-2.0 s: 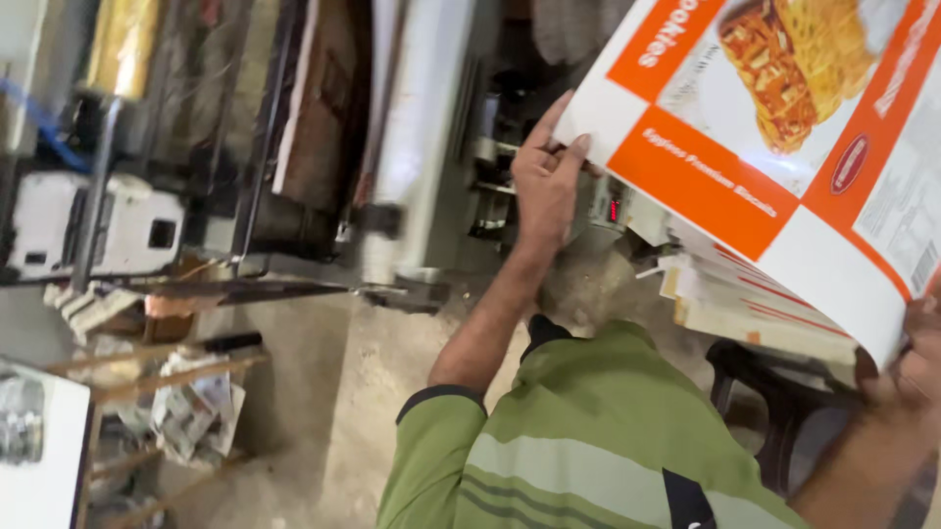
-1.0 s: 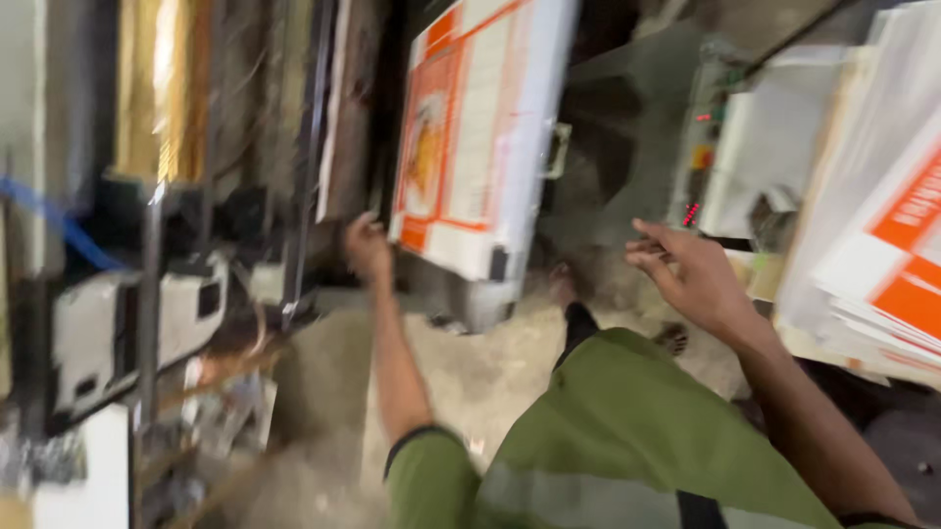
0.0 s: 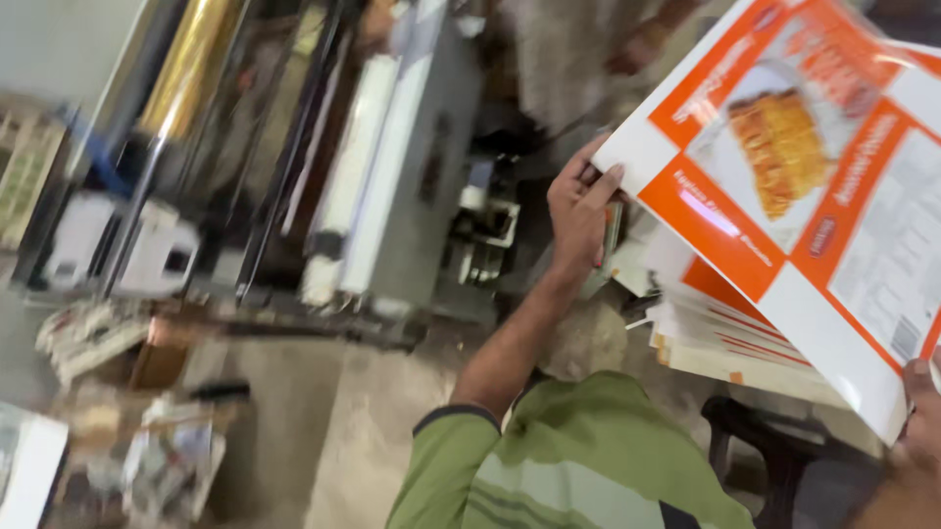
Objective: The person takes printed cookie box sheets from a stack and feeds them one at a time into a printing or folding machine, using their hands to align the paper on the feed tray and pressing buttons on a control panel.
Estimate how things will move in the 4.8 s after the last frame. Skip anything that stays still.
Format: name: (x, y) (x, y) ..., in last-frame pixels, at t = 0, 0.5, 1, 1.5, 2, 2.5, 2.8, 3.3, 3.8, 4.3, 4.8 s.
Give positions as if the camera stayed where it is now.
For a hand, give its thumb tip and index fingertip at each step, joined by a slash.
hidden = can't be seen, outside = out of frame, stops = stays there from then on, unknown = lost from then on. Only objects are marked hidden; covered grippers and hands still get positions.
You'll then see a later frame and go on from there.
orange and white cookie box sheet: (809, 198) (556, 134) (535, 165) hidden hidden hidden hidden hidden hidden hidden hidden
orange and white cookie box sheet: (713, 287) (713, 287) (795, 262) (882, 236) (917, 190) (722, 161) (582, 151) (471, 142) hidden hidden hidden
orange and white cookie box sheet: hidden hidden hidden hidden hidden hidden (761, 237) (806, 231) (854, 225) (870, 216) (616, 156)
left hand: (616, 173)/(610, 143) (459, 224)/(455, 209) (436, 237)/(435, 239) (523, 198)/(518, 181) (692, 221)/(682, 184) (563, 178)/(552, 149) (475, 230)/(470, 215) (409, 224)/(406, 224) (572, 176)/(566, 151) (668, 148)/(667, 129) (486, 218)/(476, 201)
right hand: outside (633, 211)/(645, 196) (572, 232)/(575, 217) (898, 313)/(916, 304) (907, 336)/outside (821, 291)/(849, 273) (645, 226)/(666, 206) (532, 216)/(539, 195) (905, 314)/outside outside (693, 233)/(712, 216)

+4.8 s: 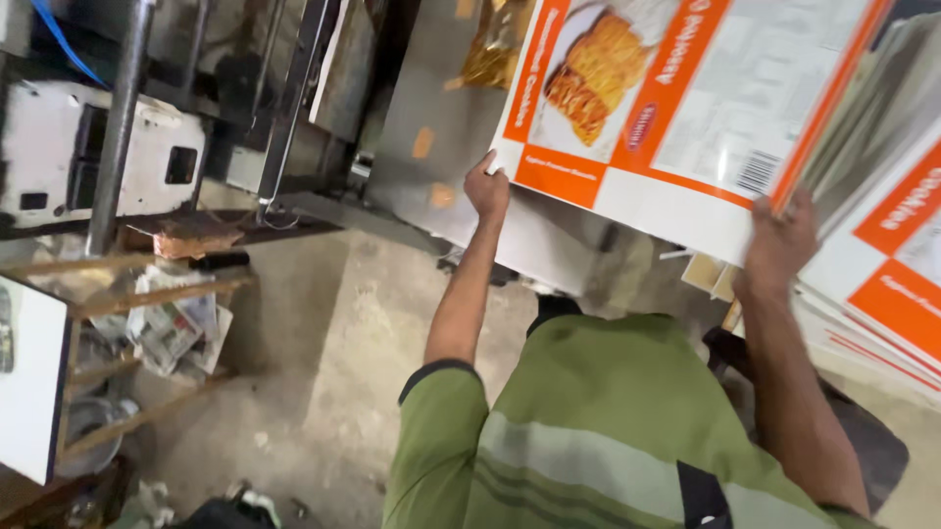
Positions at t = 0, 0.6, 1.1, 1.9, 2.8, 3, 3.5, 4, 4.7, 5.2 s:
orange and white cookie box sheet: (676, 103) (559, 90) hidden hidden hidden hidden hidden hidden hidden hidden
orange and white cookie box sheet: (885, 257) outside outside outside outside outside hidden hidden hidden hidden
orange and white cookie box sheet: hidden hidden hidden (874, 225) (874, 225) (874, 225) outside outside (598, 99) hidden
left hand: (502, 168)/(489, 146) (437, 181)/(432, 173) (611, 133)/(609, 109) (706, 110)/(703, 61) (441, 175)/(433, 172) (397, 131)/(396, 119) (827, 194)/(820, 152) (748, 134)/(751, 87) (464, 182)/(458, 167) (424, 116)/(425, 103)
right hand: (760, 204)/(784, 184) (647, 189)/(655, 163) outside unknown

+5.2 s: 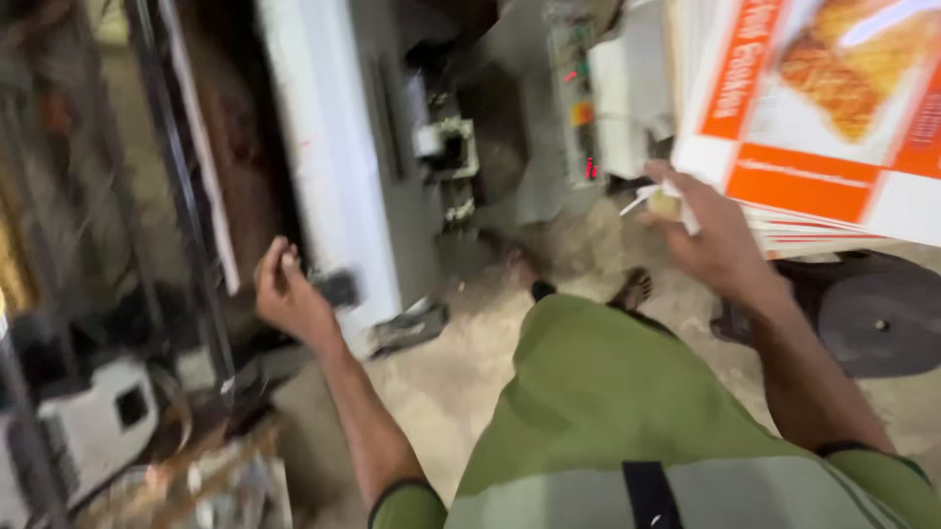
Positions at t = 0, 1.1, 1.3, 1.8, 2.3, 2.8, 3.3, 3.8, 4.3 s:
orange and white cookie box sheet: (823, 110) (653, 121) (527, 116) (451, 150) (409, 155) (357, 162) (293, 170) hidden hidden
orange and white cookie box sheet: hidden hidden (758, 170) (804, 148) (858, 122) (888, 79) (626, 77) (489, 129) hidden
left hand: (298, 254)/(294, 243) (463, 212)/(433, 183) (416, 233)/(397, 215) (385, 260)/(378, 251) (380, 214)/(373, 198) (676, 156)/(661, 121) (446, 198)/(419, 171) (406, 246)/(395, 235) (289, 248)/(283, 233)
right hand: (656, 222)/(666, 174) (824, 213)/(829, 181) (646, 193)/(666, 159) (557, 212)/(562, 191) (799, 207)/(849, 170) (876, 221)/(923, 203) (783, 193)/(786, 160) (585, 196)/(590, 176) (640, 355)/(620, 353)

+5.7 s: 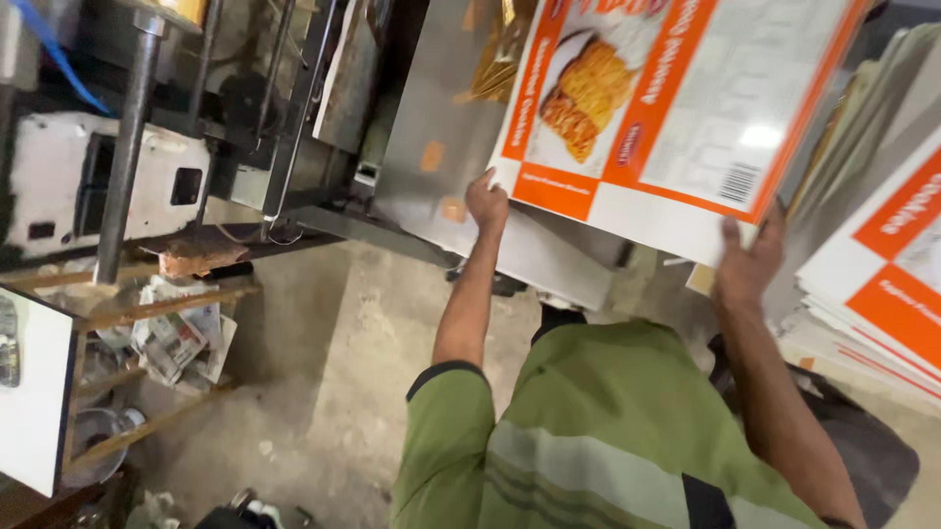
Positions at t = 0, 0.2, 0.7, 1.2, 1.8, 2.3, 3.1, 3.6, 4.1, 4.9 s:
orange and white cookie box sheet: (669, 103) (612, 108) (501, 95) hidden hidden hidden hidden hidden hidden hidden
orange and white cookie box sheet: (887, 264) (887, 264) (887, 264) outside outside (614, 110) hidden hidden hidden hidden
orange and white cookie box sheet: hidden hidden hidden hidden hidden (861, 252) outside outside (809, 147) (555, 97)
left hand: (497, 181)/(493, 162) (471, 190)/(465, 174) (417, 160)/(417, 149) (776, 208)/(763, 172) (716, 131)/(709, 77) (477, 186)/(472, 170) (543, 126)/(547, 108) (870, 220)/(866, 179) (569, 166)/(559, 132) (430, 171)/(421, 167)
right hand: (728, 223)/(761, 197) (678, 212)/(700, 191) (681, 225)/(680, 190) outside outside (685, 199)/(707, 180) outside outside (899, 287)/(925, 262) (658, 205)/(665, 179)

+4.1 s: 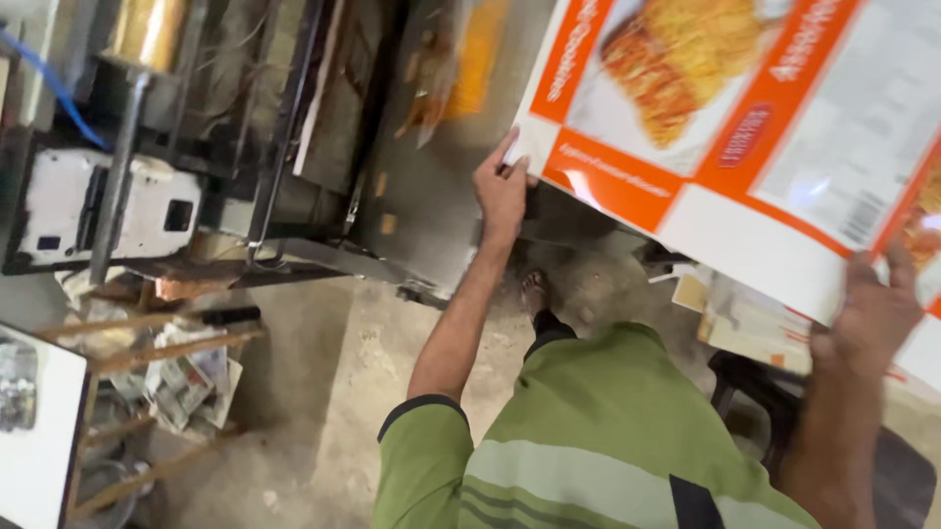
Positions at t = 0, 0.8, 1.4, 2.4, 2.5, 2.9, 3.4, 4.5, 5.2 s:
orange and white cookie box sheet: (743, 125) (517, 102) hidden hidden hidden hidden hidden hidden hidden
orange and white cookie box sheet: (919, 235) outside outside (619, 104) (588, 113) (561, 137) hidden hidden hidden
orange and white cookie box sheet: hidden hidden hidden (832, 226) (832, 226) hidden hidden (651, 114) (484, 114)
left hand: (528, 161)/(517, 130) (415, 183)/(407, 179) (756, 211)/(741, 177) (486, 187)/(481, 170) (470, 195)/(466, 180) (444, 190)/(435, 188) (599, 137)/(597, 120) (490, 179)/(481, 159) (405, 152)/(402, 150)
right hand: (851, 255)/(875, 230) (617, 195)/(624, 171) outside (697, 184)/(719, 161) (666, 188)/(685, 168) (627, 198)/(636, 183) unknown

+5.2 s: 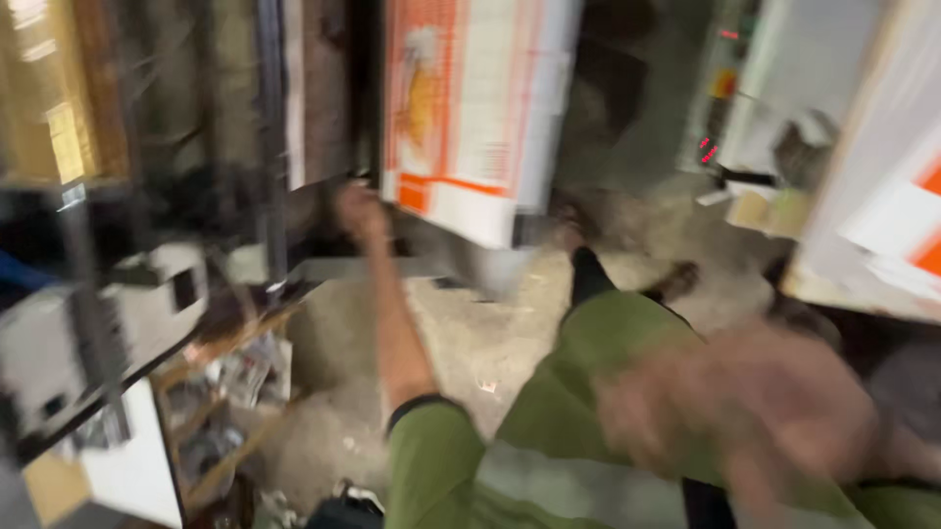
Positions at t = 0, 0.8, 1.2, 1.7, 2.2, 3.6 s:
orange and white cookie box sheet: (900, 220) outside outside (585, 89) (476, 111) hidden
orange and white cookie box sheet: hidden (837, 220) (837, 220) (837, 220) hidden (649, 75)
left hand: (372, 174)/(368, 170) (804, 228)/(794, 182) (775, 187)/(774, 128) (454, 195)/(447, 179) (389, 192)/(383, 180) (469, 186)/(454, 163)
right hand: (634, 317)/(609, 269) outside outside (668, 179)/(696, 148) (631, 236)/(631, 195) (758, 195)/(788, 165)

